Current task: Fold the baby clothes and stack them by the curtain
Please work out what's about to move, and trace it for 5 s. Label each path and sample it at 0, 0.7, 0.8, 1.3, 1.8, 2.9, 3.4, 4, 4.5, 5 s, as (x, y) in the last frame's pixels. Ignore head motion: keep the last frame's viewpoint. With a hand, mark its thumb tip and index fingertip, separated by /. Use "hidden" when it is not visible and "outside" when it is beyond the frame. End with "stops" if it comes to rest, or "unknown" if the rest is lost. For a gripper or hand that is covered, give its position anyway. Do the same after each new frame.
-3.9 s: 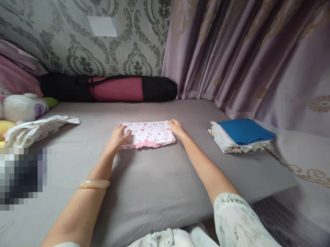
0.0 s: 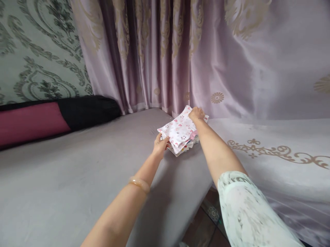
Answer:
white long-sleeved baby shirt with cartoon print: hidden hidden hidden hidden hidden hidden hidden outside outside (10, 198)
left hand: (170, 136)/(163, 133) (161, 148)/(151, 143) (153, 151)/(145, 145) (109, 172)/(107, 168) (47, 198)/(55, 194) unknown
right hand: (193, 114)/(193, 112) (192, 124)/(195, 122) (191, 124)/(195, 123) (169, 131)/(171, 126) (158, 132)/(156, 129) (84, 181)/(86, 183) (83, 182)/(87, 184) (84, 181)/(86, 184) (86, 171)/(84, 173) (87, 163)/(83, 163)

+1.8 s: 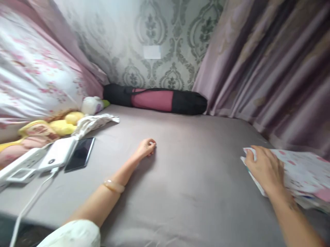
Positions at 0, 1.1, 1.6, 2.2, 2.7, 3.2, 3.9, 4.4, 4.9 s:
white long-sleeved baby shirt with cartoon print: (95, 122) (96, 120) (94, 122) (112, 119) (154, 131) (160, 136) (175, 145) (173, 144) (175, 142)
left hand: (155, 145)/(157, 145) (91, 126)/(92, 125) (84, 124)/(81, 124) (113, 101)/(112, 105) (163, 121)/(163, 123) (171, 148)/(174, 146) (175, 137)/(176, 137) (174, 136)/(173, 139) (162, 138)/(164, 136)
right hand: (249, 151)/(246, 146) (170, 149)/(169, 151) (170, 149)/(170, 151) (170, 149)/(169, 151) (175, 144)/(172, 144) (179, 140)/(176, 138) (191, 149)/(193, 152) (183, 137)/(180, 139) (191, 136)/(188, 138)

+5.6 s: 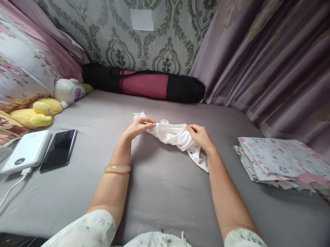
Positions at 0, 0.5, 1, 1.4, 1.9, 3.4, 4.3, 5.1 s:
white long-sleeved baby shirt with cartoon print: (173, 135) (174, 129) (164, 127) (168, 111) (170, 108) (162, 153) (163, 142) (162, 136)
left hand: (157, 125)/(156, 126) (154, 110)/(153, 110) (131, 86)/(132, 87) (142, 82)/(141, 84) (147, 84)/(146, 86) (148, 121)/(145, 124) (155, 116)/(153, 117) (149, 111)/(146, 114)
right hand: (187, 127)/(184, 129) (193, 124)/(190, 126) (207, 101)/(198, 101) (212, 91)/(204, 96) (208, 90)/(202, 97) (182, 121)/(181, 124) (178, 120)/(178, 122) (172, 122)/(174, 118)

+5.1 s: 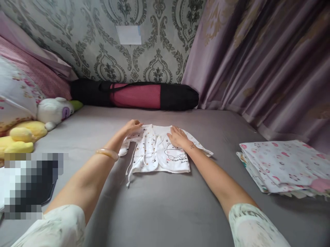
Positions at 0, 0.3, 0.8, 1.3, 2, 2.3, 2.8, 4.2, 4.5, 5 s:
left hand: (143, 124)/(141, 127) (144, 128)/(143, 126) (174, 138)/(176, 136) (180, 135)/(183, 133) (181, 136)/(184, 133) (184, 139)/(184, 133) (183, 139)/(183, 133) (177, 138)/(177, 133) (151, 139)/(154, 135) (122, 139)/(119, 136)
right hand: (169, 133)/(170, 129) (183, 130)/(182, 127) (199, 151)/(201, 147) (208, 140)/(203, 139) (208, 142)/(208, 141) (211, 140)/(211, 138) (189, 137)/(187, 131) (185, 138)/(184, 132) (168, 133)/(173, 127) (162, 131)/(166, 129)

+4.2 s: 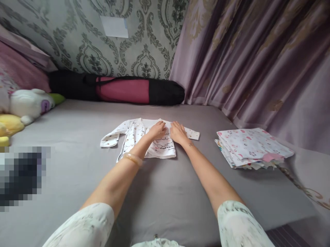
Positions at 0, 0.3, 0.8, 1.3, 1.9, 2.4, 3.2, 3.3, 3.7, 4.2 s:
left hand: (165, 129)/(165, 125) (141, 130)/(143, 127) (111, 131)/(108, 129) (111, 142)/(108, 140) (98, 129)/(99, 128) unknown
right hand: (172, 128)/(171, 124) (156, 125)/(161, 120) (151, 123)/(155, 121) (147, 126)/(145, 126) (135, 124)/(137, 121) stops

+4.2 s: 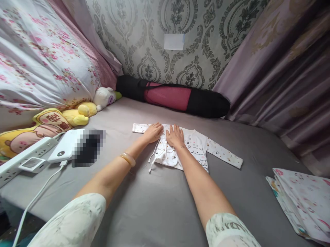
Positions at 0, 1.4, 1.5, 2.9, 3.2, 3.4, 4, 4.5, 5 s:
left hand: (162, 131)/(163, 129) (169, 150)/(169, 152) (175, 164)/(173, 161) (182, 169)/(179, 170) (170, 155)/(165, 160) (159, 151)/(152, 158) (162, 160)/(151, 160) (159, 150)/(154, 153) (164, 153)/(167, 154)
right hand: (168, 130)/(171, 126) (181, 140)/(179, 142) (179, 152)/(178, 152) (181, 155)/(177, 157) (185, 155)/(183, 158) (204, 156)/(205, 162) (204, 176)/(209, 181) (201, 159)/(208, 169) (179, 136)/(180, 134)

